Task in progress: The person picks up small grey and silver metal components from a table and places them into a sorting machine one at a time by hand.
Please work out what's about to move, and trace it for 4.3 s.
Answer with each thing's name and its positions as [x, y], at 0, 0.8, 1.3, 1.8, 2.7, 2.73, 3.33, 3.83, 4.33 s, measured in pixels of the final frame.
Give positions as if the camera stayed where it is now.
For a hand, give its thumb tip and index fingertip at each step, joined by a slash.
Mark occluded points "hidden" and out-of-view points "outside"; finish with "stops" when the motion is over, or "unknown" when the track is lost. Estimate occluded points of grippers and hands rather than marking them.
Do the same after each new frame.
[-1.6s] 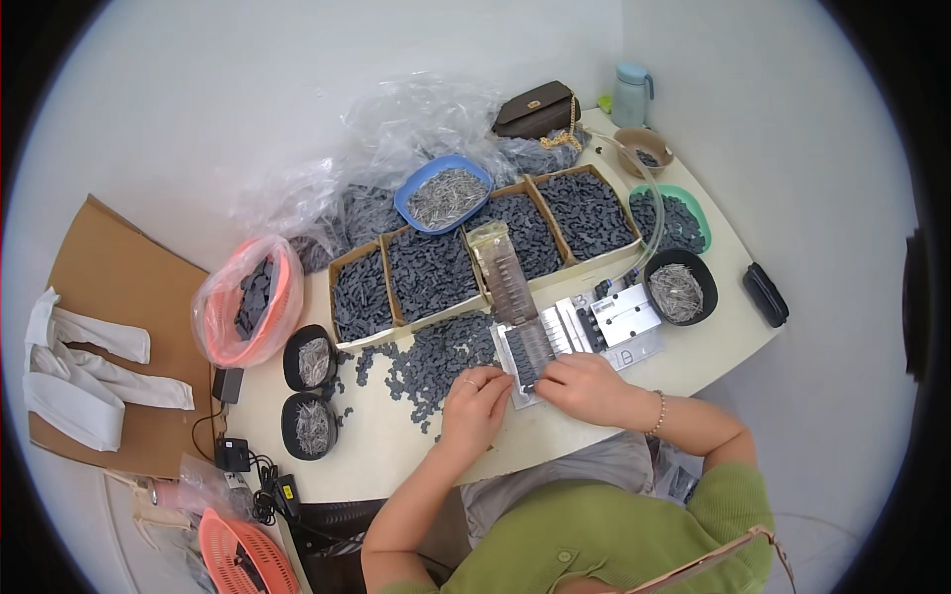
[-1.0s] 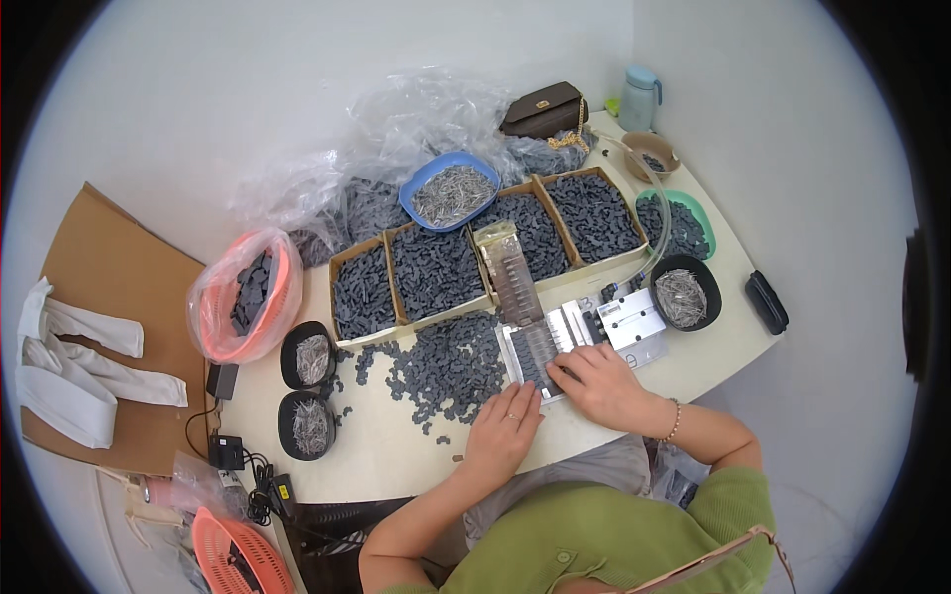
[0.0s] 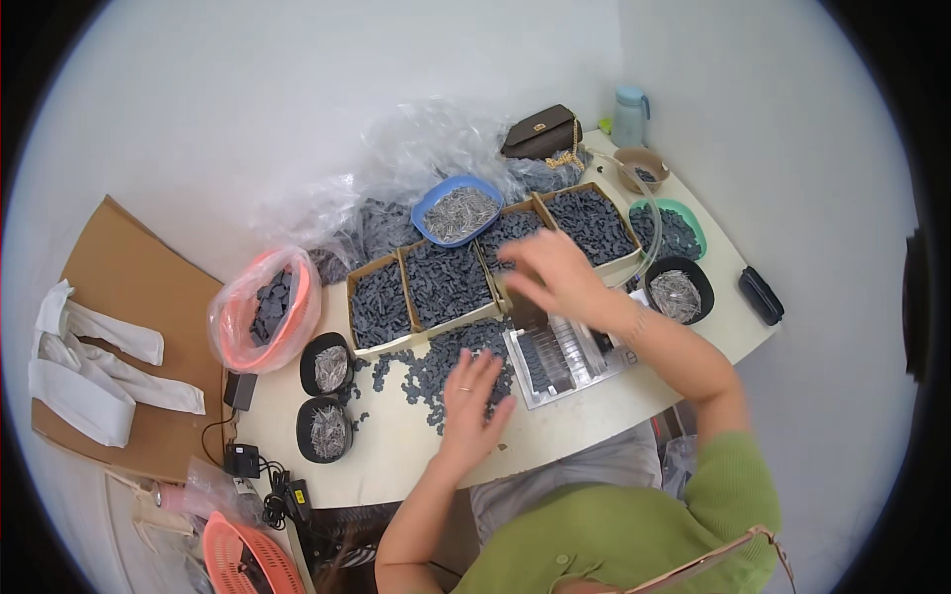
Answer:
hinged metal press lid: [523, 297] [544, 353] [516, 281] stops
grey linked watch band strip: [533, 364] [532, 361] [531, 359] [367, 277] hidden hidden hidden hidden hidden
left hand: [514, 402]/[501, 366] [514, 409]/[511, 386] [538, 404]/[538, 389] [334, 279]/[334, 279] [391, 282]/[393, 276] [400, 282]/[402, 275] [542, 402]/[540, 392] [468, 277]/[464, 274] [472, 280]/[467, 276]
right hand: [515, 288]/[508, 264] [573, 413]/[555, 405] [548, 262]/[534, 228] [597, 257]/[598, 247] [580, 297]/[571, 288] [578, 307]/[568, 299] [557, 381]/[547, 372] [564, 415]/[539, 399] [543, 257]/[542, 256]

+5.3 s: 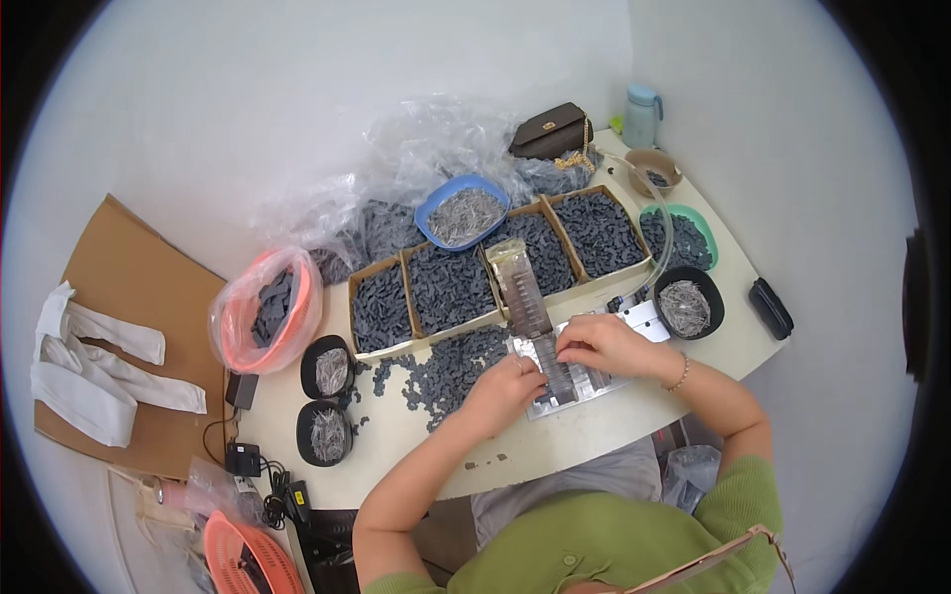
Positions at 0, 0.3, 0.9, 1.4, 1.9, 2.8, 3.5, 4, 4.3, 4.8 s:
left hand: [538, 390]/[546, 380] [537, 415]/[545, 390] [496, 393]/[488, 383] [474, 380]/[474, 374] [531, 399]/[537, 379] [473, 364]/[473, 360] [529, 390]/[538, 363] [477, 351]/[478, 343] [514, 357]/[517, 347] [507, 391]/[518, 363]
right hand: [564, 361]/[562, 351] [550, 376]/[544, 368] [527, 388]/[517, 377] [497, 372]/[495, 370] [547, 361]/[541, 353] [531, 354]/[533, 343] [645, 263]/[636, 254] [684, 244]/[682, 236] [683, 227]/[674, 218] [539, 352]/[534, 341]

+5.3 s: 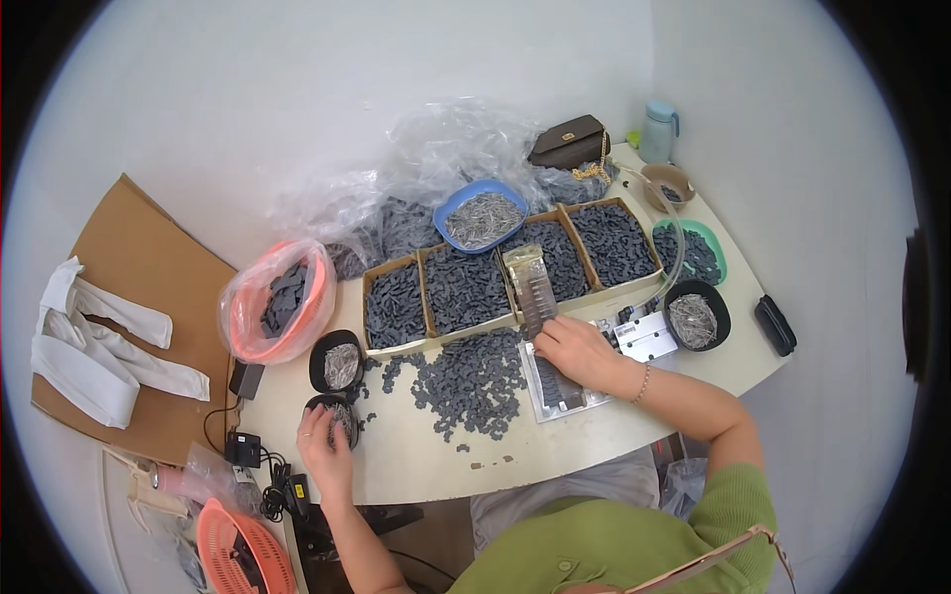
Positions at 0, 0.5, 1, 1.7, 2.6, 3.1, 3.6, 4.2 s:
left hand: [338, 427]/[332, 413] [332, 428]/[327, 421] [324, 430]/[320, 429] [493, 408]/[491, 404] [565, 428]/[563, 386] [557, 420]/[543, 368] [565, 432]/[562, 389] [558, 436]/[557, 386]
right hand: [546, 354]/[548, 349] [566, 358]/[561, 347] [680, 518]/[675, 515] [704, 320]/[705, 308] [646, 380]/[653, 377] [583, 391]/[580, 383] [617, 364]/[620, 357] [635, 404]/[649, 374]

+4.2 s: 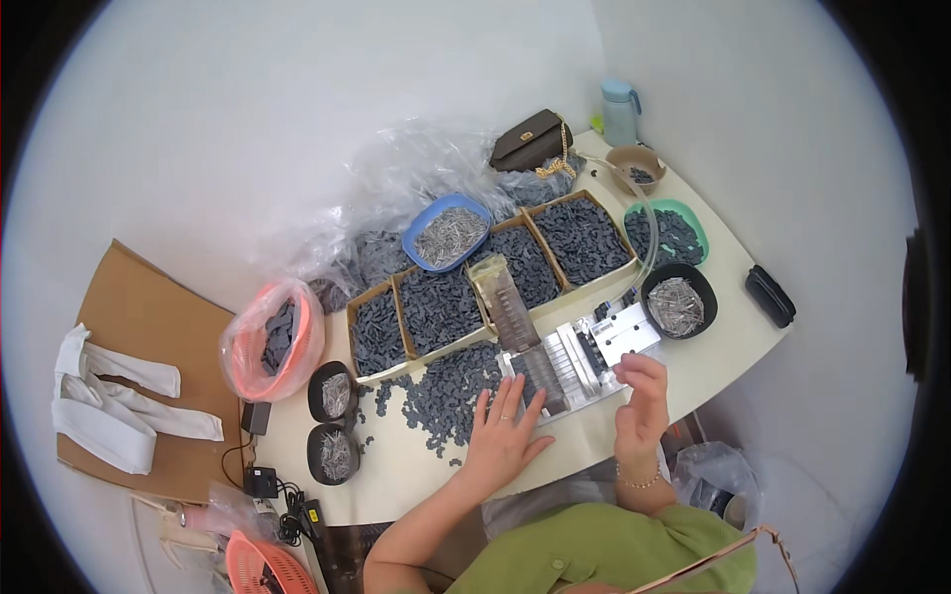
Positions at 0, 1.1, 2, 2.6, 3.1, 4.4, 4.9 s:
left hand: [550, 440]/[541, 391] [337, 397]/[336, 391] [366, 384]/[366, 375] [543, 392]/[548, 384] [517, 398]/[515, 369] [541, 391]/[527, 353] [551, 414]/[536, 372]
right hand: [615, 403]/[624, 372] [468, 248]/[470, 243] [468, 244]/[475, 239] [477, 220]/[481, 218] [543, 359]/[543, 349] [563, 372]/[543, 353] [570, 385]/[552, 366]

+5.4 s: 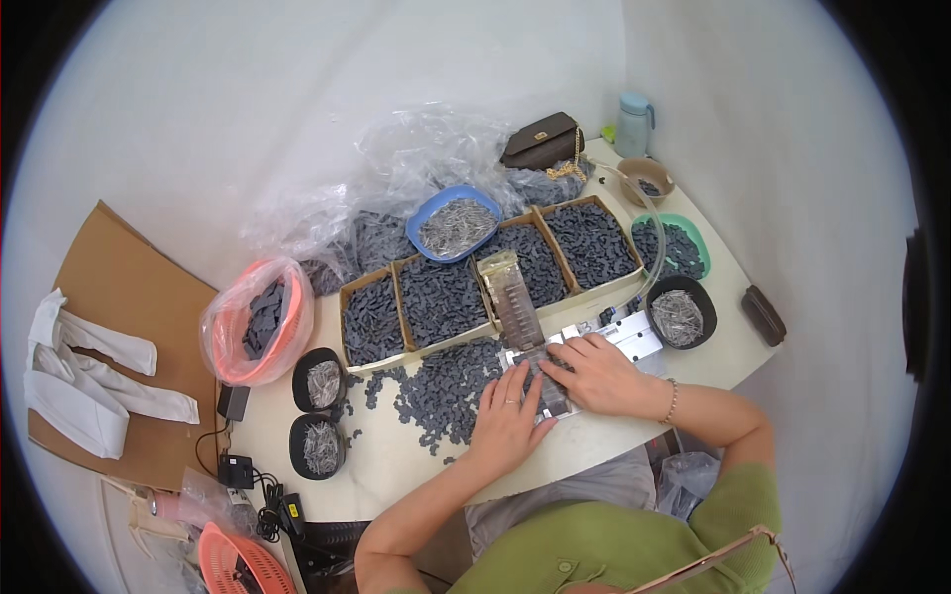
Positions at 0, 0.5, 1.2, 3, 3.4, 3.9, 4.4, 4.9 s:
hinged metal press lid: [510, 300] [510, 300] [510, 300] [539, 374] [511, 301] stops
grey linked watch band strip: [532, 383] [532, 383] [532, 383] hidden [536, 393] [534, 382] [525, 377] [255, 308]
left hand: [551, 422]/[539, 378] [557, 427]/[541, 382] [553, 441]/[533, 391] [477, 400]/[479, 389] [527, 369]/[530, 362] [528, 407]/[535, 382] [532, 410]/[531, 405] [262, 308]/[253, 298]
right hand: [569, 386]/[548, 362] [548, 370]/[542, 362] [543, 370]/[546, 360] [562, 446]/[546, 433] [512, 292]/[504, 250] [603, 256]/[595, 245] [597, 279]/[597, 269] [596, 255]/[595, 246]

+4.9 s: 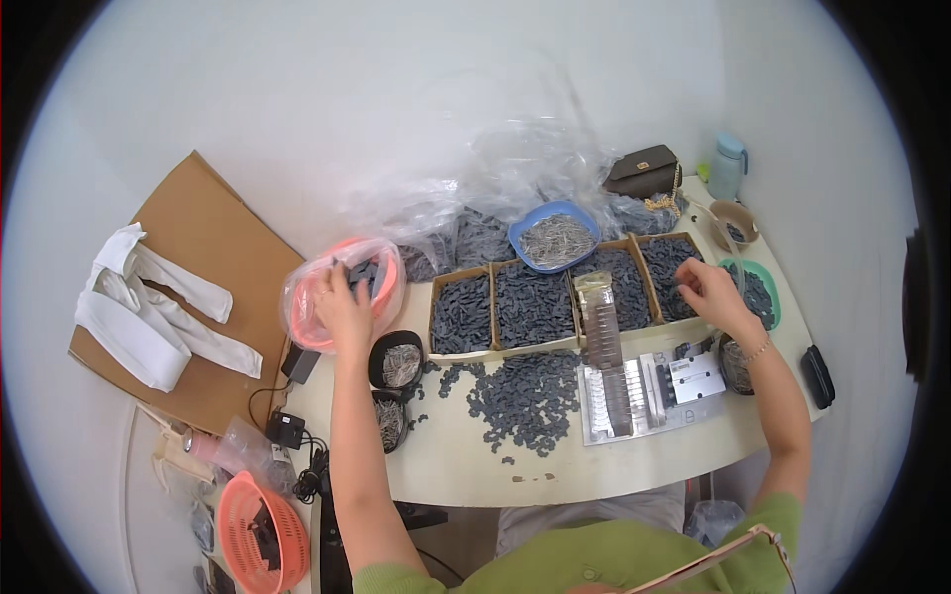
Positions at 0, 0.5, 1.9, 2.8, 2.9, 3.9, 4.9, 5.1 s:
left hand: [359, 280]/[351, 269] [452, 313]/[456, 306] [555, 403]/[565, 394] [550, 302]/[547, 295] [546, 300]/[543, 293] [594, 447]/[604, 426] [582, 416]/[589, 405] [591, 426]/[604, 408]
right hand: [682, 291]/[682, 282] [645, 359]/[642, 353] [612, 446]/[602, 429] [620, 304]/[620, 297] [619, 304]/[620, 297] [611, 419]/[602, 408] [578, 376]/[578, 374] [616, 398]/[613, 389]

